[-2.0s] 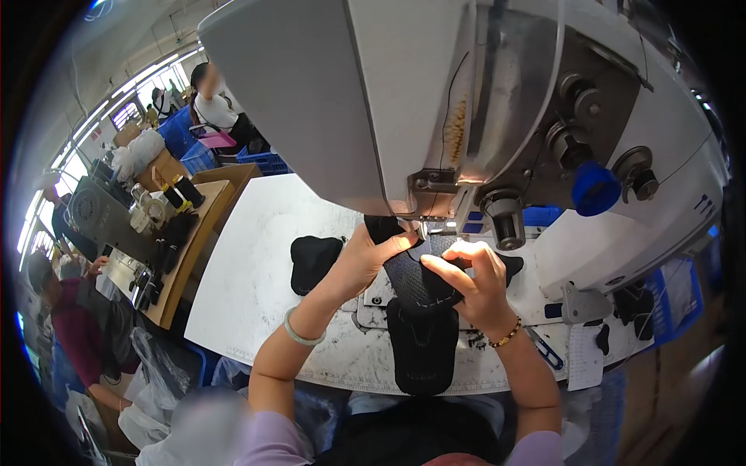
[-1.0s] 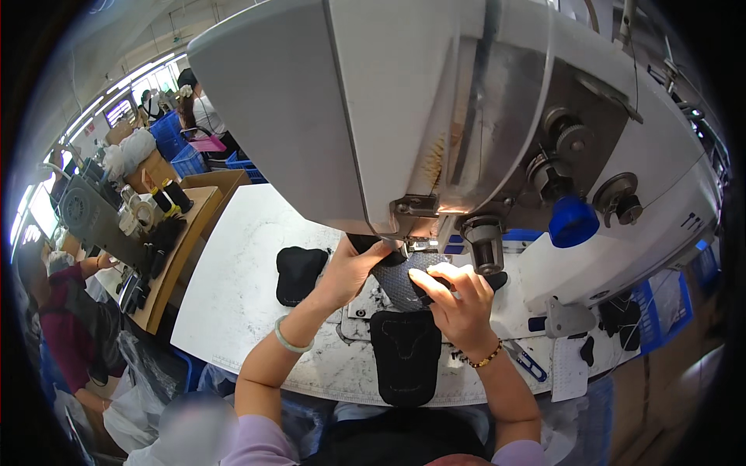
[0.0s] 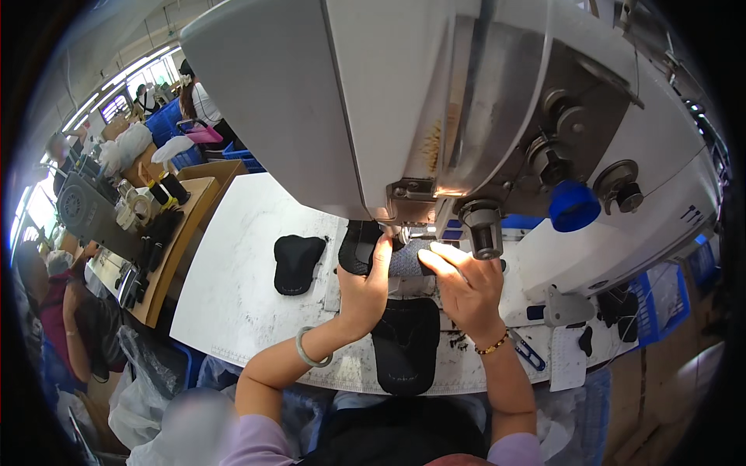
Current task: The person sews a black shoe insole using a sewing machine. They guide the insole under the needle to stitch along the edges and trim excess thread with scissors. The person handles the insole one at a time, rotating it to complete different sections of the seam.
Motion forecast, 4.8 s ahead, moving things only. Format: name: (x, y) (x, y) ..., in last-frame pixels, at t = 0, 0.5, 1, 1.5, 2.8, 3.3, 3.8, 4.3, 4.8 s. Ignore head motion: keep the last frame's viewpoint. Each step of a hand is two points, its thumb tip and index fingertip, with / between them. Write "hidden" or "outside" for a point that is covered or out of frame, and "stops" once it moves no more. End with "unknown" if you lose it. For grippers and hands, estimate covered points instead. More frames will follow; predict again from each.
left hand: (389, 238)/(393, 238) (348, 248)/(376, 240) (386, 246)/(393, 236) (398, 256)/(395, 256) (389, 281)/(405, 267) (388, 286)/(405, 268) (384, 274)/(402, 260) (378, 253)/(389, 241) (376, 248)/(387, 241)
right hand: (441, 269)/(424, 260) (452, 262)/(440, 245) (450, 272)/(454, 264) (443, 266)/(431, 283) (435, 278)/(430, 273) (436, 283)/(433, 278) (431, 279)/(425, 269) (411, 276)/(406, 262) (413, 277)/(407, 261)

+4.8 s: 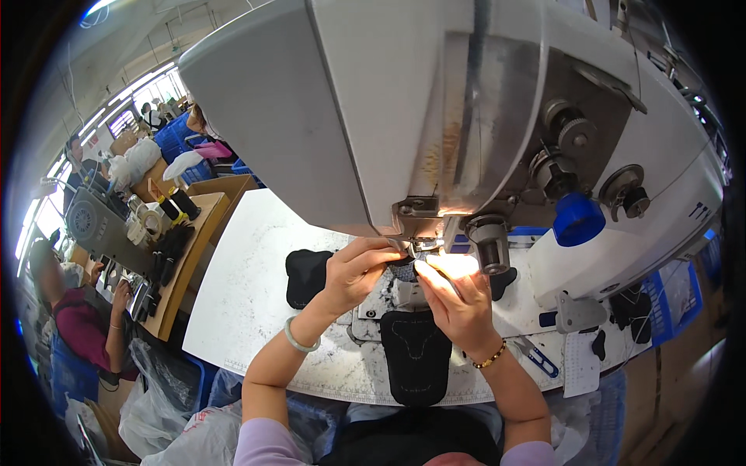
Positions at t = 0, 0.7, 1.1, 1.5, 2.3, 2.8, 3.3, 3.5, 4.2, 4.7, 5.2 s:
black mesh shoe piece: (404, 267) (418, 264) (420, 262) (419, 262) (406, 280) (421, 284) (416, 275) (415, 270) (409, 264) (413, 267) (398, 265)
left hand: (388, 260)/(399, 252) (394, 272)/(402, 257) (389, 279)/(404, 263) (394, 278)/(405, 261) (388, 287)/(409, 261) (403, 300)/(414, 270) (394, 283)/(410, 259) (394, 275)/(408, 258) (396, 262)/(398, 252) (375, 273)/(405, 257) (374, 234)/(376, 229)
right hand: (425, 287)/(418, 272) (425, 287)/(422, 270) (425, 287)/(420, 275) (431, 283)/(429, 272) (433, 284)/(440, 275) (434, 311)/(432, 301) (434, 303)/(427, 291) (434, 297)/(425, 283) (427, 285)/(420, 270) (429, 283)/(427, 266) (426, 280)/(425, 262)

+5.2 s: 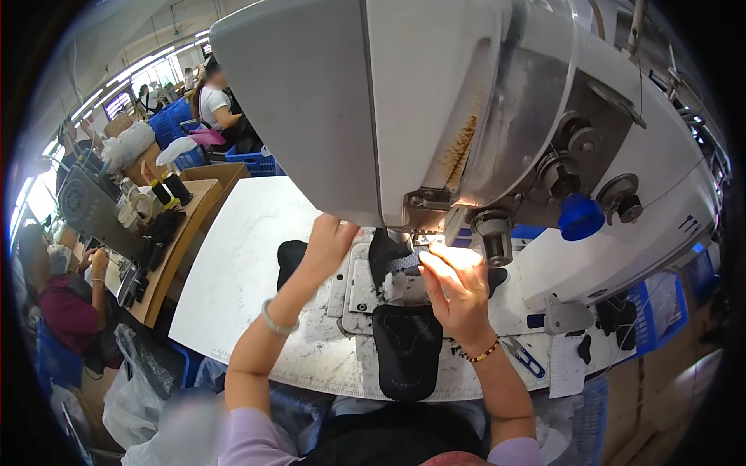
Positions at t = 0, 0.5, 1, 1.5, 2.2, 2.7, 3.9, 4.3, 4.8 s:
black mesh shoe piece: (394, 259) (391, 275) (397, 279) (416, 285) (415, 277) (408, 274) (294, 256) (305, 269) (303, 270)
left hand: (370, 228)/(372, 223) (390, 255)/(398, 237) (389, 261)/(396, 246) (420, 273)/(412, 259) (409, 261)/(402, 248) (395, 248)/(401, 247) (283, 229)/(287, 233) (298, 253)/(280, 238) (394, 338)/(388, 302)
right hand: (420, 275)/(420, 257) (418, 290)/(415, 273) (424, 292)/(416, 277) (445, 286)/(442, 272) (452, 283)/(436, 266) (441, 284)/(428, 272) (495, 246)/(494, 238) (500, 274)/(505, 261) (495, 275)/(498, 266)

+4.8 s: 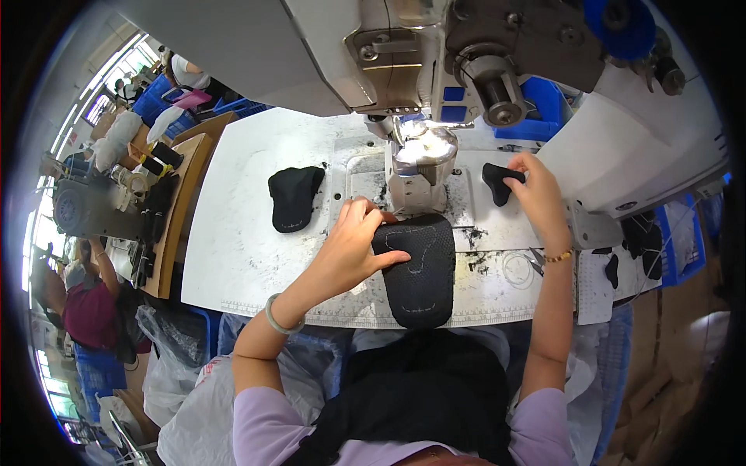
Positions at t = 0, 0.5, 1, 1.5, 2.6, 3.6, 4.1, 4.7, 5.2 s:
black mesh shoe piece: (416, 269) (415, 271) (399, 216) (398, 215) (401, 222) (393, 177) (401, 177) (393, 172) (396, 166)
small black T-shaped patch: (501, 182) (435, 264) (399, 224) (390, 196) (397, 202) (352, 137) (363, 135) hidden hidden
left hand: (401, 259)/(390, 219) (402, 256)/(387, 219) (389, 192)/(395, 181) (403, 205)/(407, 196) (402, 194)/(412, 194) (382, 141)/(395, 138) (380, 145)/(392, 144) (383, 145)/(393, 138) (379, 147)/(387, 144)
right hand: (509, 181)/(511, 170) (447, 267)/(446, 259) (429, 222)/(441, 214) (424, 195)/(439, 193) (457, 191)/(472, 185) (423, 196)/(412, 168) (424, 201)/(414, 169) (441, 202)/(412, 167) (454, 193)/(428, 174)

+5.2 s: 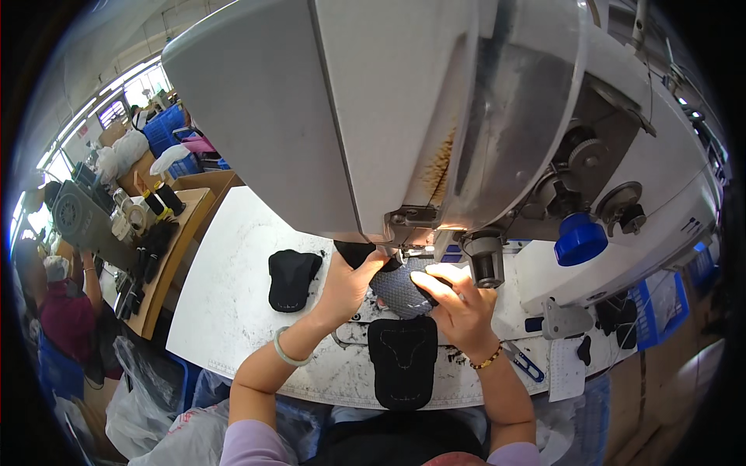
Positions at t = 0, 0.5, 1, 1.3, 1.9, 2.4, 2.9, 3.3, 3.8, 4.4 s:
small black T-shaped patch: hidden (361, 259) (366, 272) (371, 270) (379, 283) (393, 283) (392, 276) (407, 279) (412, 275) (399, 268)
left hand: (380, 251)/(387, 248) (385, 257)/(392, 260) (386, 263)/(390, 258) (351, 270)/(380, 266) (378, 260)/(380, 247) (388, 266)/(389, 258) (350, 294)/(360, 281) (385, 300)/(402, 285) (388, 300)/(404, 286) (374, 273)/(389, 262)
right hand: (441, 295)/(420, 279) (422, 297)/(404, 288) (442, 289)/(423, 282) (449, 280)/(428, 270) (446, 276)/(443, 272) (421, 289)/(414, 306) (413, 289)/(413, 304) (438, 293)/(440, 281) (440, 292)/(435, 289) (421, 291)/(412, 280)

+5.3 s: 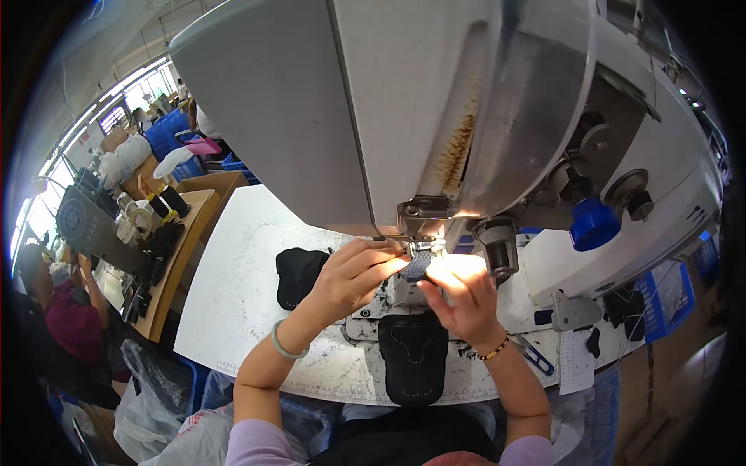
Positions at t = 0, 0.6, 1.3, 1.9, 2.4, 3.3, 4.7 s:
black mesh shoe piece: (415, 264) (416, 262) (409, 283) (411, 278) (408, 269) (411, 267) (396, 286)
small black T-shaped patch: hidden hidden (402, 286) (412, 277) (409, 264) hidden (381, 256)
left hand: (383, 273)/(400, 261) (388, 286)/(404, 269) (383, 294)/(404, 265) (390, 286)/(404, 264) (386, 275)/(400, 257) (375, 275)/(396, 256) (390, 270)/(394, 249)
right hand: (423, 285)/(427, 271) (432, 277)/(429, 263) (419, 304)/(424, 297) (426, 306)/(420, 296) (429, 294)/(422, 283) (427, 280)/(428, 264) (427, 298)/(414, 285)

